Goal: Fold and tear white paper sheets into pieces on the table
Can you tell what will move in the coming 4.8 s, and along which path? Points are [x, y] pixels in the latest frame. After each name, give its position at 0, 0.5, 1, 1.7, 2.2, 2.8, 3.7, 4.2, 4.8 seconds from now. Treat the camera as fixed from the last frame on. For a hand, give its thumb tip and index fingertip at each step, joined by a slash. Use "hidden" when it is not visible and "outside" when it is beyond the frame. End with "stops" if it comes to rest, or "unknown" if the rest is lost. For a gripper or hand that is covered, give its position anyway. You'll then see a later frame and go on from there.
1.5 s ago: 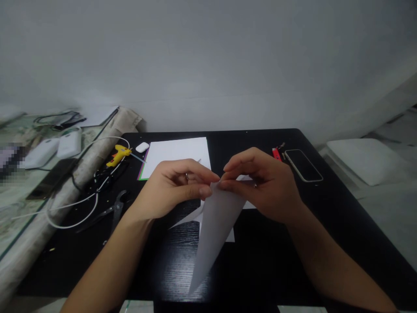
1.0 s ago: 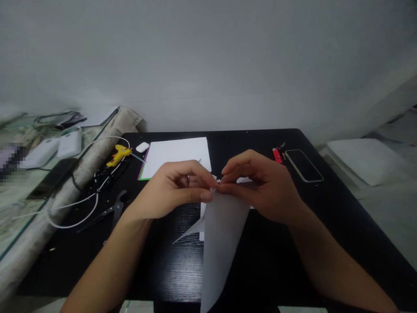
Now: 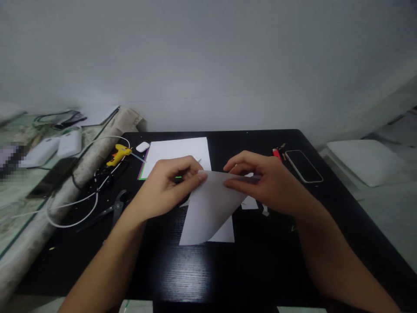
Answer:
large white paper sheet: [214, 203] [216, 196] [216, 194] [218, 200] [218, 206] [208, 199] [204, 186] [216, 186] [216, 204]
left hand: [206, 176]/[201, 183] [190, 159]/[187, 165] [189, 158]/[187, 162] [183, 153]/[179, 160] [185, 160]/[184, 163] [186, 155]/[183, 162] [202, 168]/[200, 156] [201, 165]/[202, 144] [205, 166]/[211, 163]
right hand: [225, 183]/[225, 173] [242, 154]/[248, 145] [248, 142]/[250, 142] [239, 146]/[236, 149] [230, 153]/[230, 157] [217, 187]/[218, 184] [225, 172]/[231, 160] [219, 173]/[223, 165] [223, 168]/[216, 162]

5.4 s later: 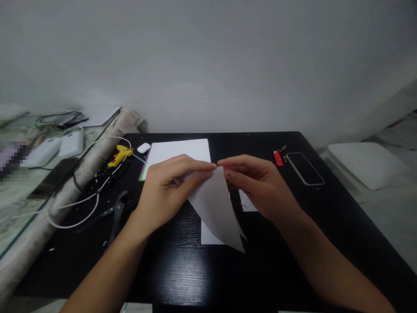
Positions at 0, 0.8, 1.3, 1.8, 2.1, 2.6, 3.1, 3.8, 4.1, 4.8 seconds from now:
large white paper sheet: [214, 203] [209, 219] [211, 222] [214, 222] [214, 222] [213, 212] [210, 205] [215, 195] [213, 192] [207, 189]
left hand: [210, 173]/[217, 170] [212, 187]/[215, 187] [213, 191]/[213, 195] [214, 193]/[215, 197] [213, 194]/[216, 197] [211, 180]/[209, 185] [190, 177]/[186, 179] [179, 145]/[177, 153] [181, 142]/[183, 152] [186, 149]/[181, 159]
right hand: [225, 175]/[220, 164] [219, 195]/[217, 185] [221, 201]/[216, 190] [221, 202]/[218, 191] [222, 202]/[219, 192] [212, 198]/[214, 187] [229, 169]/[232, 172] [238, 153]/[239, 157] [237, 152]/[239, 156] [239, 150]/[240, 155]

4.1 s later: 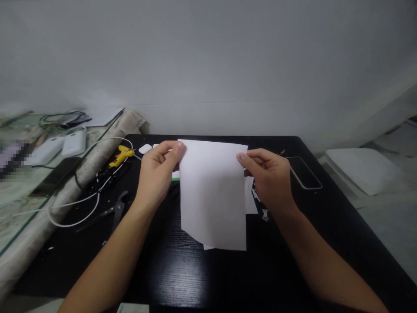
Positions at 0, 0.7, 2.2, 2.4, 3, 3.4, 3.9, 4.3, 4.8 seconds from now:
large white paper sheet: [214, 193] [208, 190] [211, 169] [215, 163] [224, 153] [231, 146] [237, 134] [220, 231] [218, 219]
left hand: [184, 144]/[186, 154] [189, 151]/[183, 160] [188, 150]/[186, 158] [190, 150]/[189, 160] [189, 151]/[188, 161] [190, 154]/[188, 163] [192, 152]/[191, 151] [207, 179]/[211, 160] [206, 188]/[211, 190]
right hand: [238, 155]/[239, 159] [240, 153]/[241, 158] [229, 160]/[227, 175] [232, 158]/[229, 172] [241, 152]/[235, 166] [246, 148]/[242, 163] [251, 146]/[246, 161] [212, 204]/[224, 210] [227, 205]/[219, 187]

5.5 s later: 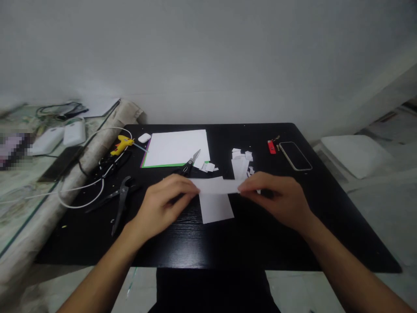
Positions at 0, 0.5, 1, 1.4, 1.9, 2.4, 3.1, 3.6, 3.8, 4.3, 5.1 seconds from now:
large white paper sheet: [218, 186] [216, 219] [214, 219] [214, 219] [216, 219] [217, 219] [213, 219] [214, 219] [214, 219] [216, 219] [211, 219]
left hand: [192, 195]/[199, 194] [195, 248]/[201, 243] [212, 225]/[212, 203] [212, 225]/[211, 203] [217, 218]/[214, 196] [213, 213]/[208, 194] [200, 213]/[194, 195] [200, 213]/[193, 195] [201, 212]/[193, 194] [218, 210]/[220, 194] [194, 212]/[188, 194]
right hand: [243, 193]/[240, 192] [238, 249]/[234, 246] [215, 217]/[207, 203] [217, 218]/[208, 203] [225, 214]/[223, 198] [225, 214]/[222, 198] [212, 217]/[201, 203] [229, 210]/[225, 197] stops

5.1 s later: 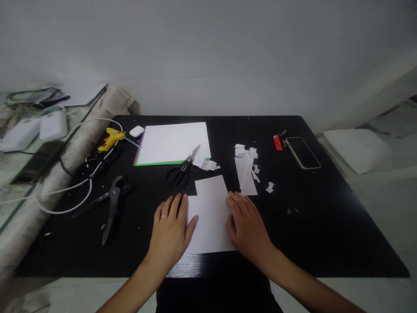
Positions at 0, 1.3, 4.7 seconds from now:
left hand: [194, 216]/[187, 195] [193, 216]/[186, 196] [181, 222]/[166, 245]

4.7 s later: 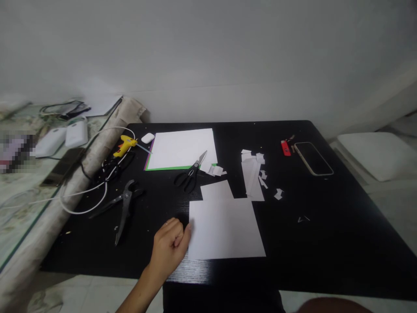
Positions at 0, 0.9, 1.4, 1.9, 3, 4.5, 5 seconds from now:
large white paper sheet: [225, 228] [225, 228] [225, 228] [224, 228] [222, 230] [221, 232] [219, 196]
left hand: [188, 227]/[174, 248] [191, 229]/[178, 249] [200, 234]/[213, 211] [214, 227]/[213, 209] [209, 223]/[202, 203] [222, 205]/[218, 203] [204, 178]/[205, 194]

